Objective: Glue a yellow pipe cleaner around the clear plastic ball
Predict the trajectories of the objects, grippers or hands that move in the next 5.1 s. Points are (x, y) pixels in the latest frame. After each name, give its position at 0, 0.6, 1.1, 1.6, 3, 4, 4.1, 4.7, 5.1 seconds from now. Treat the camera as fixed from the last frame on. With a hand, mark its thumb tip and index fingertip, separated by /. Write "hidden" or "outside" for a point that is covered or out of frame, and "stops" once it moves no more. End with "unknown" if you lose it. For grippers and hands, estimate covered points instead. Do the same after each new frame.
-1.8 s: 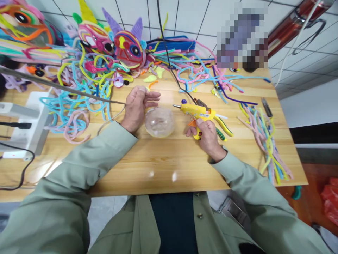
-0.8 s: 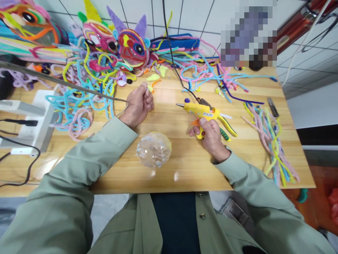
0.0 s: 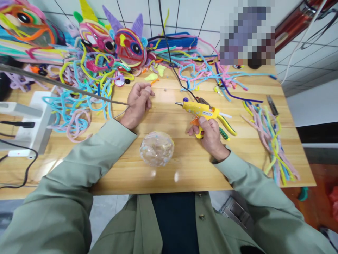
clear plastic ball: (157, 149) (157, 149) (157, 149) (157, 149) (157, 149) (157, 149) (157, 149) (160, 104) (165, 97)
yellow hot glue gun: (201, 111) (207, 108) (207, 107) (206, 108) (215, 104) (204, 104) (204, 103) (211, 101) (264, 79)
left hand: (153, 84)/(148, 90) (164, 91)/(161, 93) (170, 79)/(166, 78) (166, 77)/(164, 78) (149, 71)/(146, 81) unknown
right hand: (200, 116)/(199, 129) (208, 112)/(202, 127) (207, 111)/(202, 129) (207, 113)/(201, 129) (215, 108)/(205, 124) (200, 109)/(197, 120) (200, 108)/(197, 118) (204, 107)/(202, 118) (262, 85)/(245, 96)

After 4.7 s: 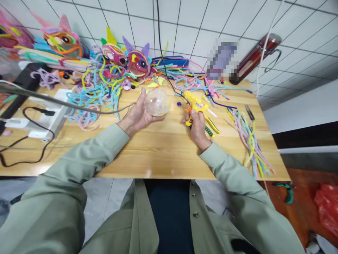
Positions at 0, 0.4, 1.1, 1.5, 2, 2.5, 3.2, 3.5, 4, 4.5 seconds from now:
clear plastic ball: (157, 103) (161, 98) (160, 100) (165, 103) (164, 107) (154, 101) (165, 110) stops
yellow hot glue gun: (196, 102) (232, 88) (231, 84) (202, 85) (189, 92) (190, 104) stops
left hand: (149, 84)/(162, 98) (158, 89)/(164, 94) (153, 87)/(165, 93) (162, 103)/(167, 95) (168, 118)/(162, 95) (166, 109)/(150, 87) (170, 122)/(159, 96) (171, 124)/(160, 95) (168, 120)/(158, 91) (170, 121)/(162, 98)
right hand: (191, 106)/(191, 117) (229, 91)/(222, 100) (230, 86)/(227, 95) (192, 91)/(196, 98) (180, 97)/(178, 100) (182, 109)/(183, 121) (183, 107)/(183, 111) (182, 108)/(182, 108) stops

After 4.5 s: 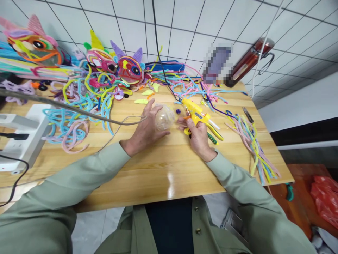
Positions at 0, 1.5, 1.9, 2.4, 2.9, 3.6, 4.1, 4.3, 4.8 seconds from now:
yellow hot glue gun: (195, 112) (194, 109) (193, 112) (193, 117) (191, 119) stops
left hand: (171, 132)/(162, 108) (170, 124)/(161, 101) (170, 121)/(157, 98) (170, 122)/(156, 99) (167, 124)/(155, 101) (167, 126)/(153, 102) (167, 126)/(153, 101) (167, 126)/(153, 102) (165, 124)/(153, 101)
right hand: (188, 117)/(184, 117) (184, 114)/(181, 114) (185, 118)/(185, 123) (185, 125)/(184, 126) (185, 126)/(186, 136) (183, 127)/(185, 134) stops

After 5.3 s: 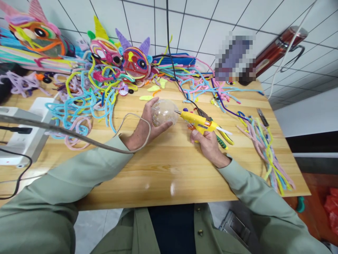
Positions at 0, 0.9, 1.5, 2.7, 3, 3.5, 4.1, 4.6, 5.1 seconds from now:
left hand: (170, 125)/(157, 98) (173, 128)/(164, 101) stops
right hand: (192, 130)/(191, 135) (193, 130)/(189, 130) (190, 133)/(184, 132) (189, 134)/(183, 131) (188, 134)/(183, 131) stops

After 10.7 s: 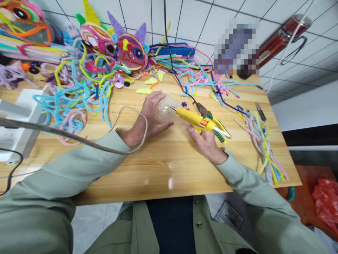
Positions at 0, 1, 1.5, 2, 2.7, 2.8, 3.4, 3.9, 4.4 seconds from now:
yellow hot glue gun: (195, 119) (196, 120) (246, 92) (250, 92) (239, 107) (238, 106) (254, 92) (269, 95) hidden
left hand: (173, 126)/(165, 95) (173, 124)/(164, 94) (171, 121)/(162, 94) (170, 120)/(162, 93) (171, 121)/(162, 93) (172, 121)/(161, 92) (171, 120)/(161, 91) (170, 120)/(163, 90) (166, 119)/(162, 88)
right hand: (187, 127)/(186, 131) (188, 127)/(187, 130) (246, 98)/(233, 109) (256, 88)/(250, 89) (241, 106)/(240, 109) (240, 106)/(238, 109) (253, 93)/(250, 92) (270, 94)/(266, 97) unknown

